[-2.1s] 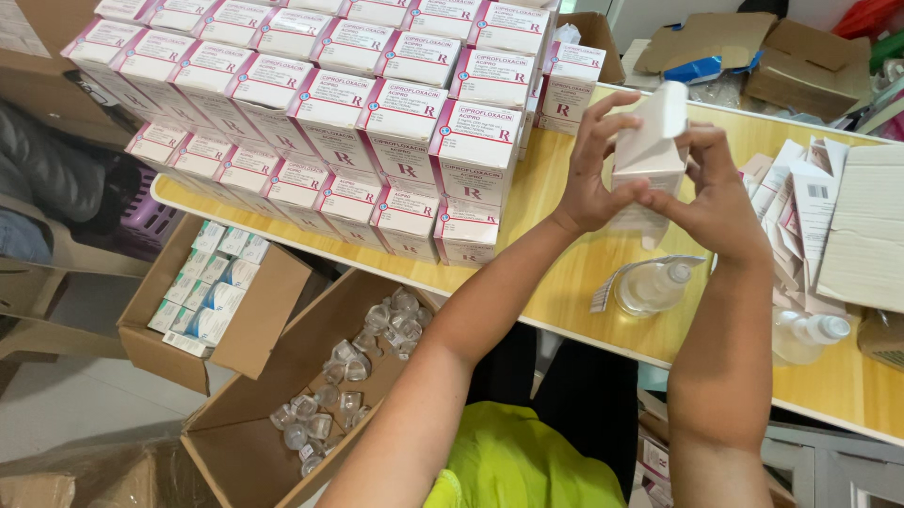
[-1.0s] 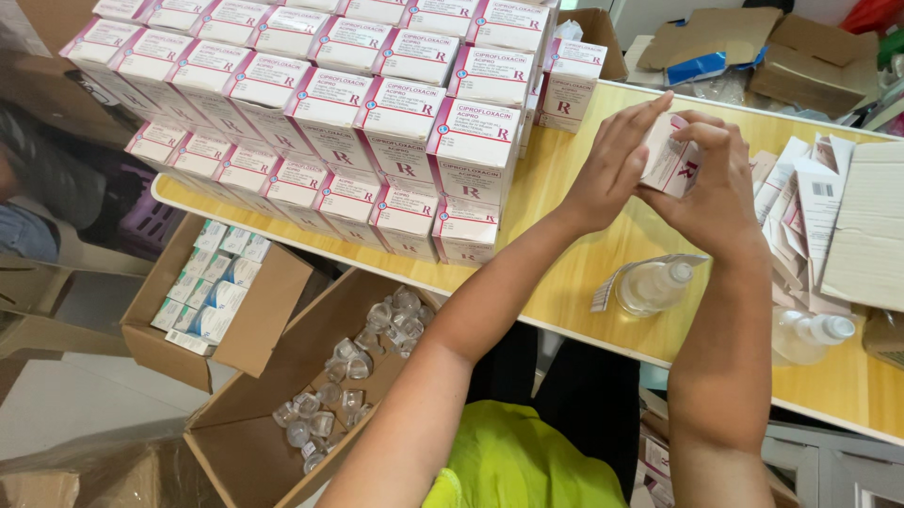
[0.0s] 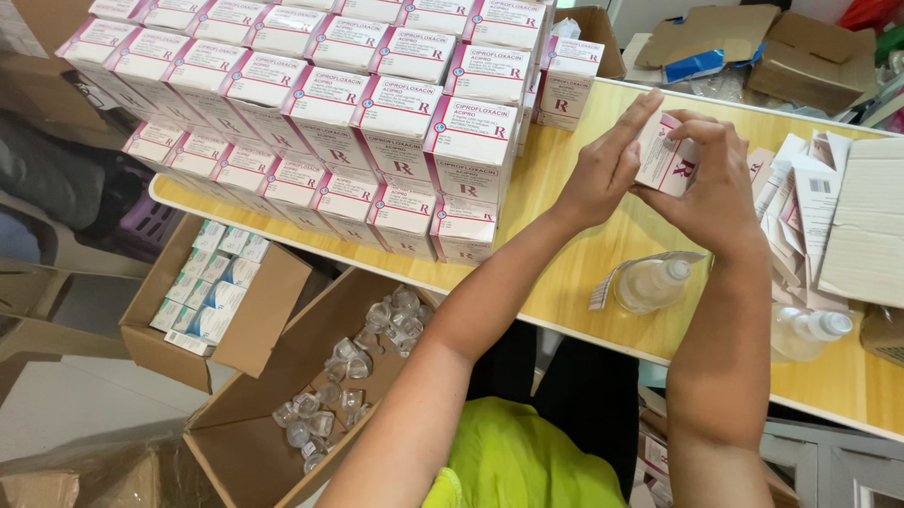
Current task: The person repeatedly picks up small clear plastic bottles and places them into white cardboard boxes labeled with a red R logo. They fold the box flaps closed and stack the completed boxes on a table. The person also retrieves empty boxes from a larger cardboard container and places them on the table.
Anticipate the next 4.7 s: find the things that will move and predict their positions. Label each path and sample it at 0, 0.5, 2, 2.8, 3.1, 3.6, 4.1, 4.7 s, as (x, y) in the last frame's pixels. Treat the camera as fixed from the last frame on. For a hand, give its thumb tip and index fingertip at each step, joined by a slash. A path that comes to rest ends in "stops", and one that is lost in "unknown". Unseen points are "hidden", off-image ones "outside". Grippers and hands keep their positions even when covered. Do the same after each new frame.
white and pink medicine box: (665, 157) (664, 147) (665, 142) (670, 168) (679, 170) (658, 180) (654, 135) (693, 154)
left hand: (632, 144)/(656, 93) (650, 142)/(643, 96) (670, 191)/(635, 94) (670, 211)/(668, 111) (679, 228)/(675, 122) (660, 188)/(669, 118) (666, 169)/(626, 94) (693, 195)/(661, 122)
right hand: (634, 187)/(679, 135) (641, 178)/(680, 130) (717, 136)/(702, 139) (666, 189)/(700, 127) (661, 184)/(693, 149) (673, 166)/(677, 140) (751, 133)/(757, 121) (629, 284)/(714, 219)

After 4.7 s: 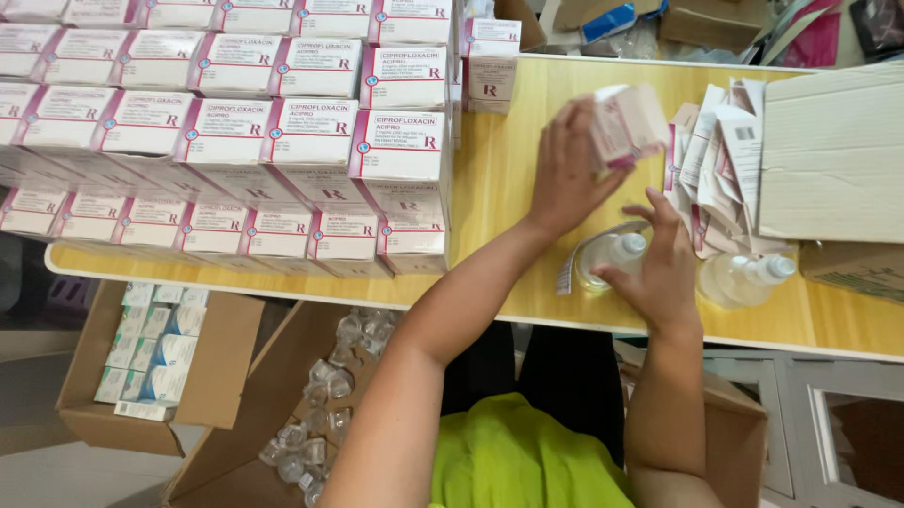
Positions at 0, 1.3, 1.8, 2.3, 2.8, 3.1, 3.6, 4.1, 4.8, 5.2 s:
white and pink medicine box: (624, 130) (618, 159) (622, 150) (632, 158) (624, 151) (627, 156) (635, 167) (639, 146) (602, 148) (613, 156)
clear plastic bottle: (609, 258) (651, 140) (641, 144) (650, 156) (638, 152) (646, 153) hidden hidden hidden hidden
left hand: (631, 170)/(588, 102) (630, 193)/(607, 107) (627, 189)/(606, 104) (622, 196)/(626, 110) (613, 201)/(618, 119) (626, 202)/(613, 114) (624, 204)/(626, 129) (627, 197)/(604, 103) (564, 118)/(595, 116) (573, 120)/(596, 124)
right hand: (585, 270)/(654, 193) (648, 168)/(654, 110) (621, 187)/(641, 120) (631, 194)/(644, 126) (623, 187)/(641, 130) (628, 180)/(654, 127) (636, 182)/(634, 159) (636, 163)/(648, 141) (616, 177)/(615, 151) (631, 181)/(608, 154)

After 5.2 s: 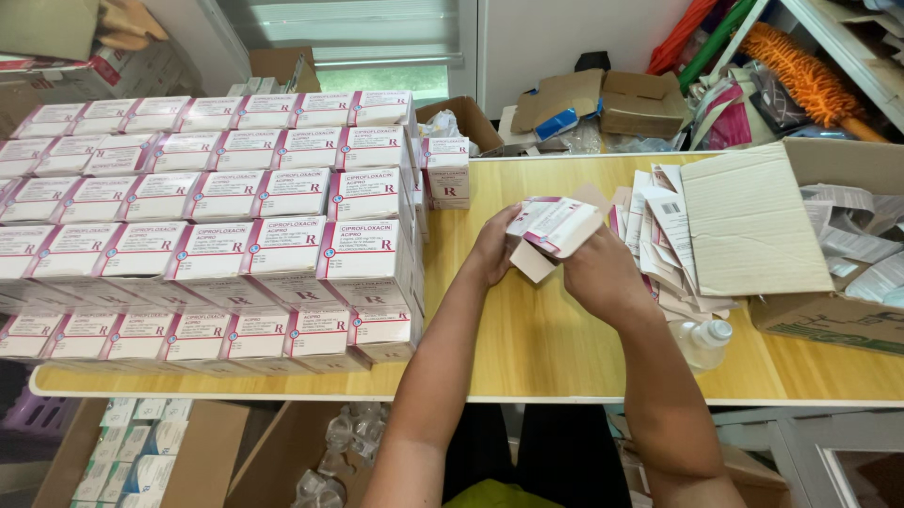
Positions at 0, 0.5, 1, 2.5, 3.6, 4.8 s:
white and pink medicine box: (554, 231) (546, 220) (535, 226) (546, 215) (527, 222) (454, 209)
left hand: (517, 204)/(539, 205) (509, 200)/(537, 202) (512, 207)/(537, 210) (506, 195)/(523, 188) (555, 233)/(494, 193) (495, 253)/(456, 238)
right hand: (567, 252)/(543, 232) (572, 259)/(537, 244) (582, 228)/(568, 217) (582, 201)/(580, 198) (530, 228)/(530, 214) (462, 217)/(448, 200)

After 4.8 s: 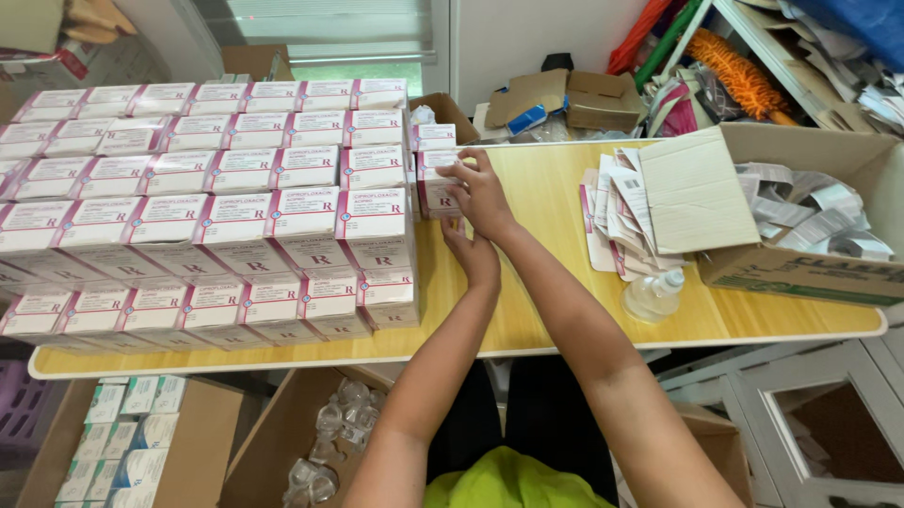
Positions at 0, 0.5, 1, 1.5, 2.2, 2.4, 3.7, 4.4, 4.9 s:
clear plastic bottle: (654, 295) (654, 295) (654, 295) (661, 285) (522, 258) (525, 258) (525, 246) (598, 285) (610, 285)
curled printed paper leaflet: hidden hidden (740, 185) (808, 133) (828, 167) (844, 169) (524, 257) (562, 287) (561, 287)
white and pink medicine box: hidden hidden hidden hidden hidden hidden hidden (617, 197) (587, 156)
left hand: (481, 226)/(444, 214) (498, 226)/(467, 206) (545, 233)/(537, 213) (682, 308)/(671, 267) (538, 266)/(518, 240) (543, 265)/(522, 238) (536, 250)/(496, 205) (598, 197)/(584, 201) (549, 137)/(541, 133)
right hand: (452, 189)/(440, 173) (663, 202)/(656, 163) (731, 196)/(740, 188) (831, 132)/(847, 131) (835, 174)/(846, 175) (860, 168)/(867, 166) (515, 278)/(545, 221) (578, 312)/(588, 262) (575, 310)/(585, 260)

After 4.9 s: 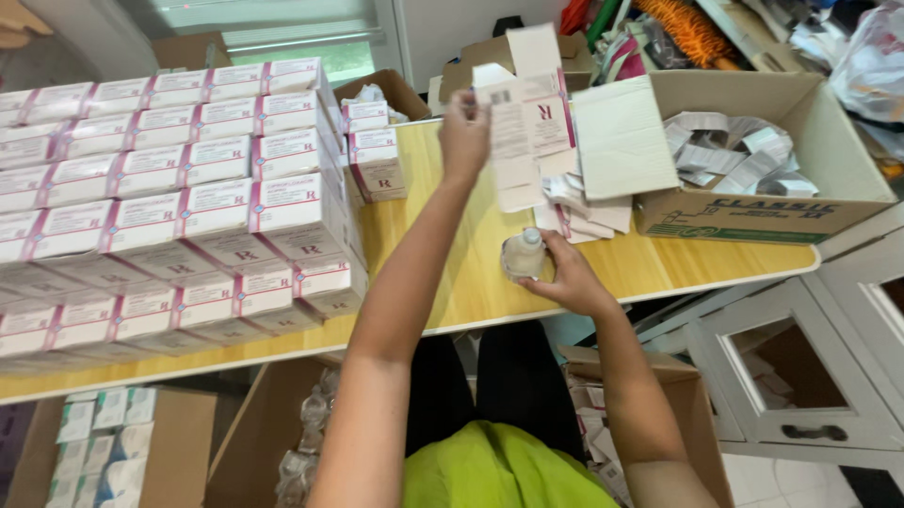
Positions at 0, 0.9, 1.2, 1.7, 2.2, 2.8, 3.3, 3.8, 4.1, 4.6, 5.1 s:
clear plastic bottle: (525, 254) (443, 254) (443, 254) (443, 254) (443, 254) (443, 254) (443, 254) (443, 254) (443, 254) (477, 231) (471, 236)
curled printed paper leaflet: (507, 260) hidden hidden hidden hidden hidden hidden hidden (495, 226) (492, 244) (488, 249)
white and pink medicine box: (525, 124) (453, 168) (440, 179) (456, 174) (461, 196) (454, 223) (439, 210) (459, 158) (465, 164) (495, 181) (493, 180)
left hand: (487, 107)/(479, 104) (477, 183)/(439, 124) (435, 181)/(418, 135) (429, 158)/(411, 126) (469, 202)/(460, 161) (465, 217)/(448, 155) (429, 171)/(448, 168) (476, 203)/(434, 143) (477, 192)/(437, 161) (499, 224)/(467, 176) (498, 225)/(467, 175)
right hand: (521, 282)/(529, 231) (455, 231)/(470, 170) (464, 166)/(462, 129) (474, 163)/(503, 120) (497, 145)/(494, 127) (478, 174)/(483, 180) (475, 239)/(444, 181) (460, 188)/(490, 132) (556, 211)/(585, 187) (513, 253)/(529, 204) (527, 255)/(527, 221)

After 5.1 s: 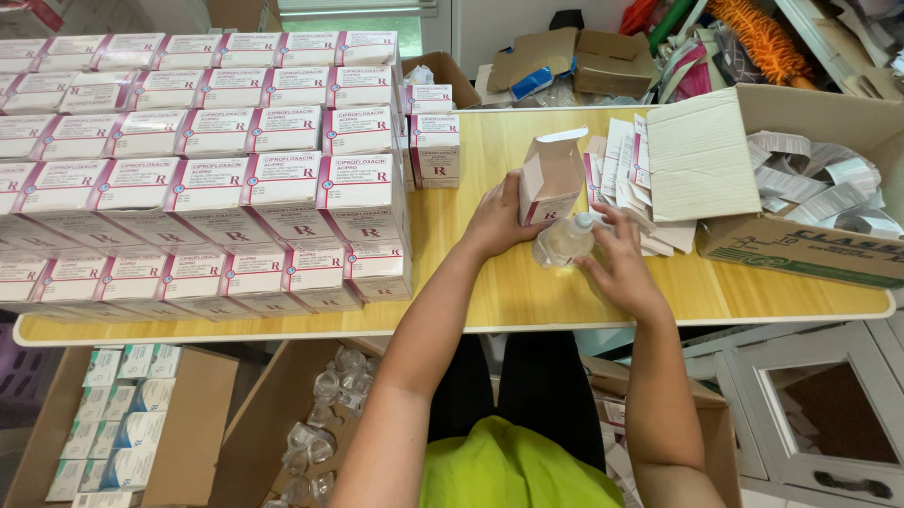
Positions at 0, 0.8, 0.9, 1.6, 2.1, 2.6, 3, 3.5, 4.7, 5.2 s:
clear plastic bottle: (566, 240) (577, 239) (583, 240) (560, 184) (559, 188) (559, 198) hidden hidden hidden hidden
curled printed paper leaflet: (542, 251) (558, 250) (559, 254) (538, 198) hidden hidden hidden hidden hidden hidden
white and pink medicine box: (551, 179) (548, 173) (548, 174) (548, 178) (556, 187) (562, 187) (570, 198) (578, 208) (569, 188) (549, 193)
left hand: (548, 226)/(523, 171) (553, 222)/(515, 150) (553, 219)/(522, 148) (556, 213)/(528, 178) (558, 214)/(533, 182) (560, 219)/(544, 190) (567, 221)/(544, 197) (569, 235)/(553, 207) (566, 222)/(544, 181) (551, 217)/(543, 170)
right hand: (577, 261)/(582, 225) (556, 260)/(590, 226) (561, 260)/(592, 224) (556, 213)/(564, 162) (545, 211)/(578, 187) (551, 212)/(569, 178) (565, 211)/(559, 198) (579, 239)/(559, 229) (562, 211)/(550, 199) (560, 168)/(560, 166)

